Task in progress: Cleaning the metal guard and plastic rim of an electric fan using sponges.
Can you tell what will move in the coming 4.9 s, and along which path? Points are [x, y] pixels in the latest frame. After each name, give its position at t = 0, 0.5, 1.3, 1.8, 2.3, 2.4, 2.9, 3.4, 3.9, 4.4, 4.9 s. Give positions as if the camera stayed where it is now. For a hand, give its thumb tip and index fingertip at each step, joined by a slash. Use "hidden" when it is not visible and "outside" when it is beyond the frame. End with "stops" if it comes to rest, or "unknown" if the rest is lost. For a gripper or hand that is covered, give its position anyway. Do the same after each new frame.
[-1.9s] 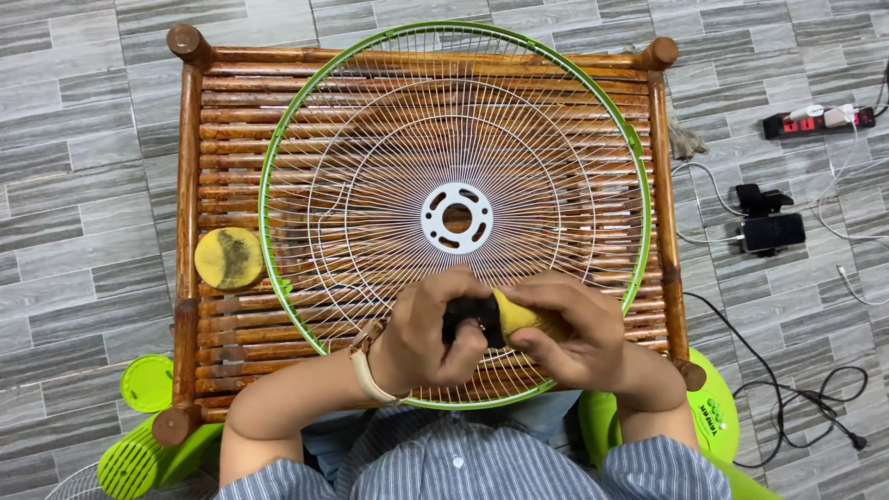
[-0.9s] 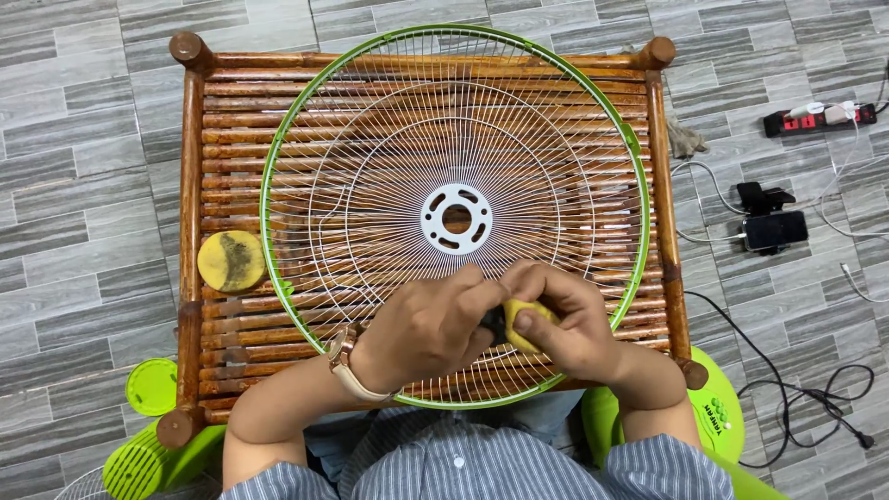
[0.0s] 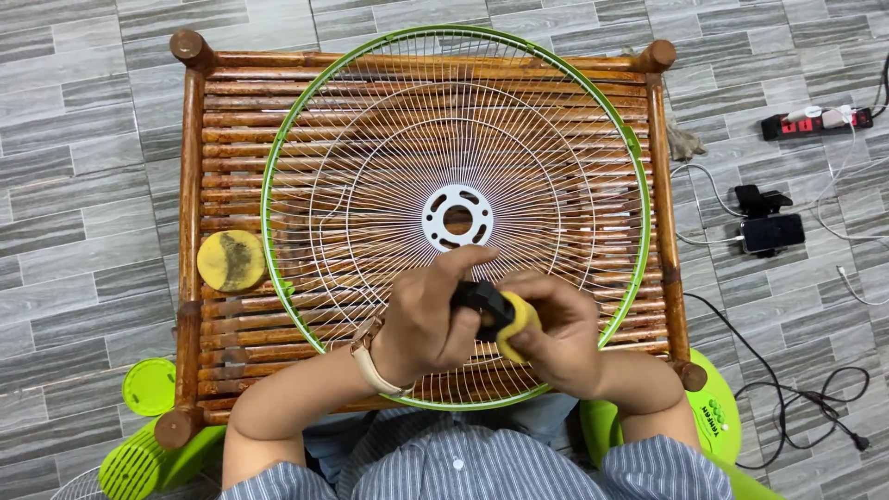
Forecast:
black plastic fan lock nut: [481, 307] [516, 333] [489, 334] [491, 312] [473, 287] [476, 295] [482, 323] [473, 307] [494, 323] [495, 318] [497, 335]
thin round yellow sponge: [517, 325] [557, 320] [527, 335] [526, 327] [540, 294] [526, 312] [522, 341] [575, 279] [520, 362] [622, 297] [586, 328]
left hand: [471, 301]/[492, 249] [538, 351]/[546, 282] [524, 363]/[535, 248] [530, 354]/[539, 290] [472, 263]/[488, 245] [468, 283]/[481, 260] [473, 298]/[503, 281] [468, 267]/[488, 254] [494, 286]/[512, 278] [484, 276]/[516, 260] [493, 321]/[513, 285]
right hand: [506, 337]/[501, 294] [558, 310]/[550, 309] [513, 376]/[506, 327] [537, 341]/[518, 313] [557, 293]/[526, 280] [530, 311]/[516, 285] [513, 345]/[515, 321] [597, 278]/[556, 260] [517, 369]/[519, 340] [647, 285]/[639, 284] [524, 357]/[546, 358]

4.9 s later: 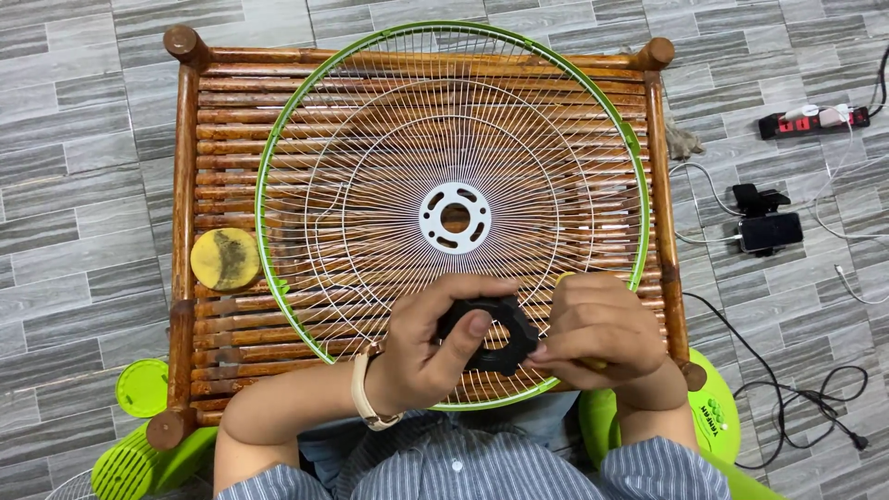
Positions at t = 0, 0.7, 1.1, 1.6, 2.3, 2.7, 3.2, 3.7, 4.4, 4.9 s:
black plastic fan lock nut: [493, 333] [499, 343] [498, 327] [494, 324] [503, 329] [494, 322] [480, 306] [485, 340] [516, 371] [525, 378]
thin round yellow sponge: [583, 326] [575, 284] [608, 289] [632, 317] [622, 286] [649, 305] [612, 345] [558, 366] [586, 343] [574, 336]
left hand: [490, 319]/[509, 283] [495, 326]/[515, 298] [491, 291]/[521, 269] [488, 305]/[509, 276] [503, 317]/[514, 285] [497, 303]/[485, 272] [493, 279]/[507, 258] [506, 340]/[506, 301] [530, 388]/[534, 349] [534, 400]/[536, 363]
right hand: [521, 355]/[544, 356] [523, 363]/[541, 367] [538, 367]/[534, 364] [540, 351]/[529, 344] [544, 336]/[560, 338] [693, 330]/[649, 300] [596, 345]/[604, 341] [536, 364]/[531, 335] [551, 371]/[541, 364] [548, 381]/[552, 370]

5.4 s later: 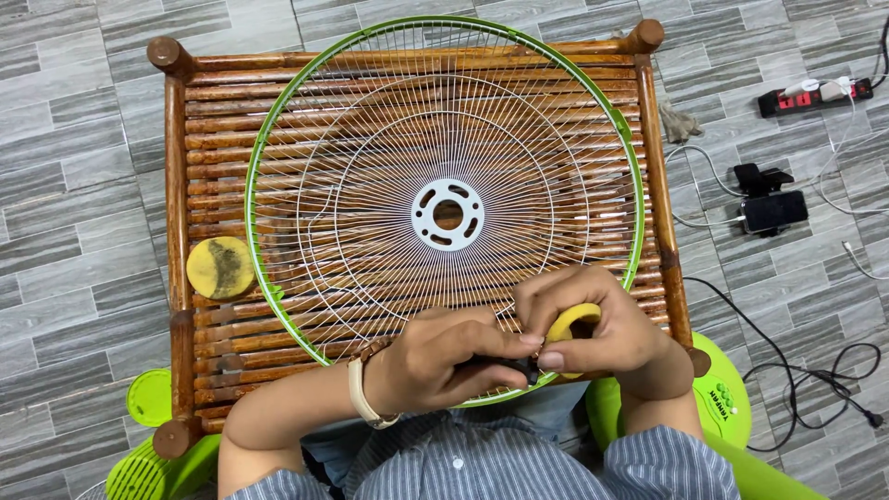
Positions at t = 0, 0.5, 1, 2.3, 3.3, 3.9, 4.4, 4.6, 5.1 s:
black plastic fan lock nut: [511, 368] [512, 368] hidden [474, 266] [499, 306] [488, 318] [488, 307] [494, 314] [480, 298]
thin round yellow sponge: [571, 324] [560, 320] [583, 330] [527, 315] [563, 296] [545, 311] [498, 329] [507, 340] [488, 336]
left hand: [523, 383]/[524, 347] [521, 375]/[529, 349] [523, 359]/[524, 328] [455, 240]/[480, 205] [516, 331]/[533, 250] [474, 283]/[533, 289] [455, 277]/[523, 299] [461, 288]/[522, 304] [433, 275]/[515, 281]
right hand: [549, 366]/[536, 357] [535, 372]/[541, 357] [531, 366]/[542, 347] [501, 302]/[505, 274] [537, 309]/[526, 280] [527, 331]/[538, 308] [480, 342]/[480, 357] [493, 352]/[482, 360] [470, 336]/[465, 343]

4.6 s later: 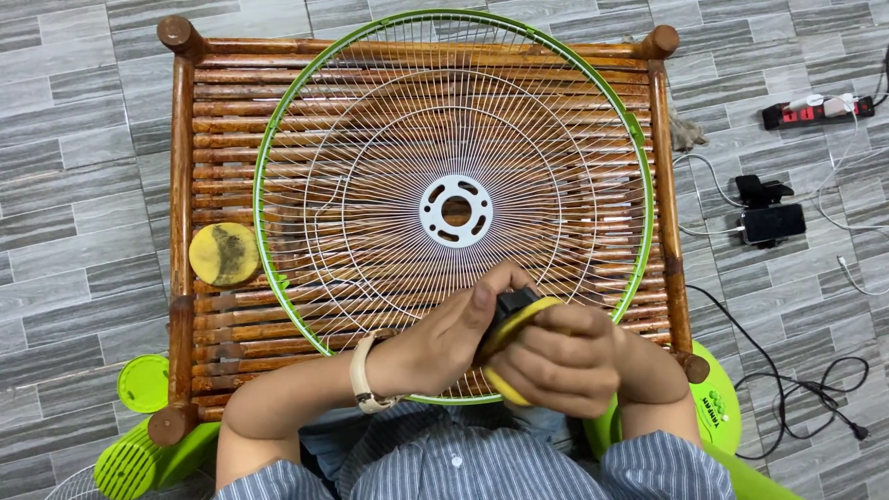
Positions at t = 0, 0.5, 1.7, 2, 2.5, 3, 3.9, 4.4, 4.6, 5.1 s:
black plastic fan lock nut: [506, 315] [492, 299] [438, 268] [398, 268] [363, 268] [374, 276] [450, 296] [439, 312] [432, 331] [442, 332]
thin round yellow sponge: [515, 342] [497, 338] [461, 285] [451, 285] [429, 283] [459, 285] [484, 287] [494, 313] [533, 309] [479, 320]
left hand: [477, 288]/[533, 306] [448, 274]/[525, 283] [429, 268]/[466, 248] [389, 253]/[425, 245] [354, 250]/[390, 238] [373, 263]/[399, 247] [454, 280]/[477, 278] [450, 292]/[472, 290] [452, 293]/[459, 282] [453, 307]/[416, 326]
right hand: [501, 354]/[490, 361] [478, 337]/[474, 344] [448, 313]/[451, 315] [448, 317]/[454, 323] [444, 354]/[436, 342] [460, 337]/[443, 334] [462, 335]/[484, 348] [486, 344]/[502, 352] [524, 366]/[554, 365] [495, 315]/[492, 287]

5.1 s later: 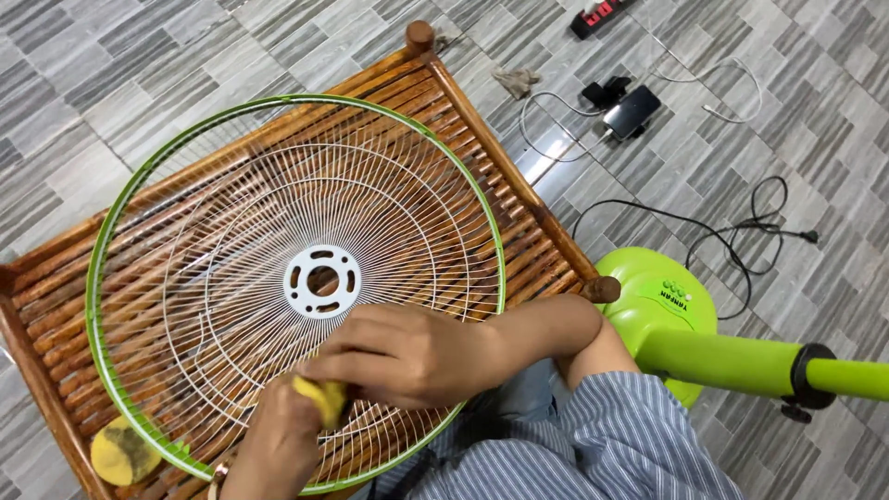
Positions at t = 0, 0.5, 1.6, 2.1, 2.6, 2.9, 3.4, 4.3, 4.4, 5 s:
black plastic fan lock nut: [342, 407] [358, 406] [330, 370] [309, 352] [289, 361] [313, 355] [314, 375] [353, 403] [358, 406] [329, 368]
thin round yellow sponge: [322, 397] [344, 380] [363, 336] [408, 313] [417, 230] [406, 274] [360, 334] [432, 372] [441, 370] [381, 268]
left hand: [322, 388]/[328, 412] [336, 373]/[364, 413] [339, 385]/[346, 320] [330, 345]/[305, 335] [263, 329]/[317, 308] [281, 329]/[339, 337] [269, 388]/[347, 301] [399, 447]/[357, 378] [408, 432]/[360, 377] [366, 355]/[303, 319]
right hand: [345, 378]/[310, 365] [359, 376]/[344, 370] [376, 376]/[363, 367] [420, 304]/[433, 325] [431, 231]/[411, 202] [408, 287]/[424, 256] [378, 341]/[360, 347] [407, 368]/[416, 368] [406, 350]/[419, 353] [403, 251]/[386, 239]

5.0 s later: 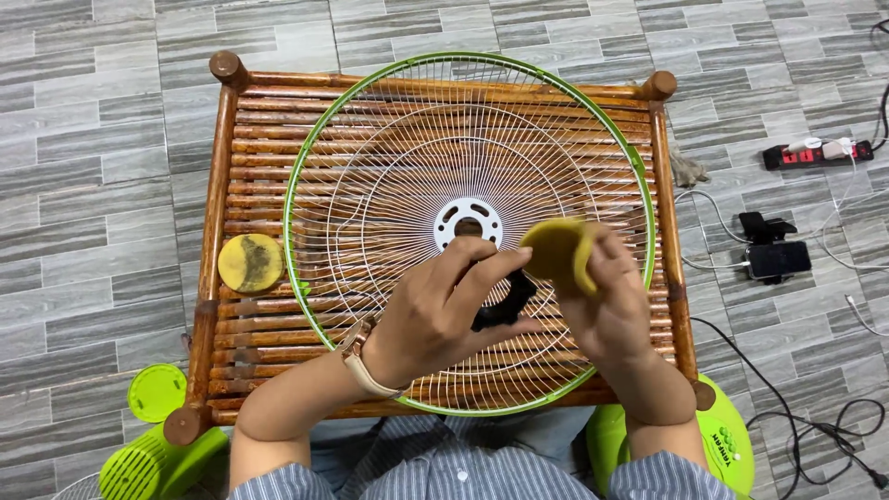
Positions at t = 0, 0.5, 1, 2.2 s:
black plastic fan lock nut: [506, 300] [493, 290] [481, 280] [481, 272]
thin round yellow sponge: [561, 253] [525, 318] [585, 292] [556, 288]
left hand: [533, 311]/[524, 248] [538, 321]/[536, 259] [501, 317]/[526, 229] [450, 227]/[480, 226]
right hand: [595, 252]/[582, 234] [535, 294]/[518, 293] [612, 286]/[580, 297] [568, 290]/[553, 268]

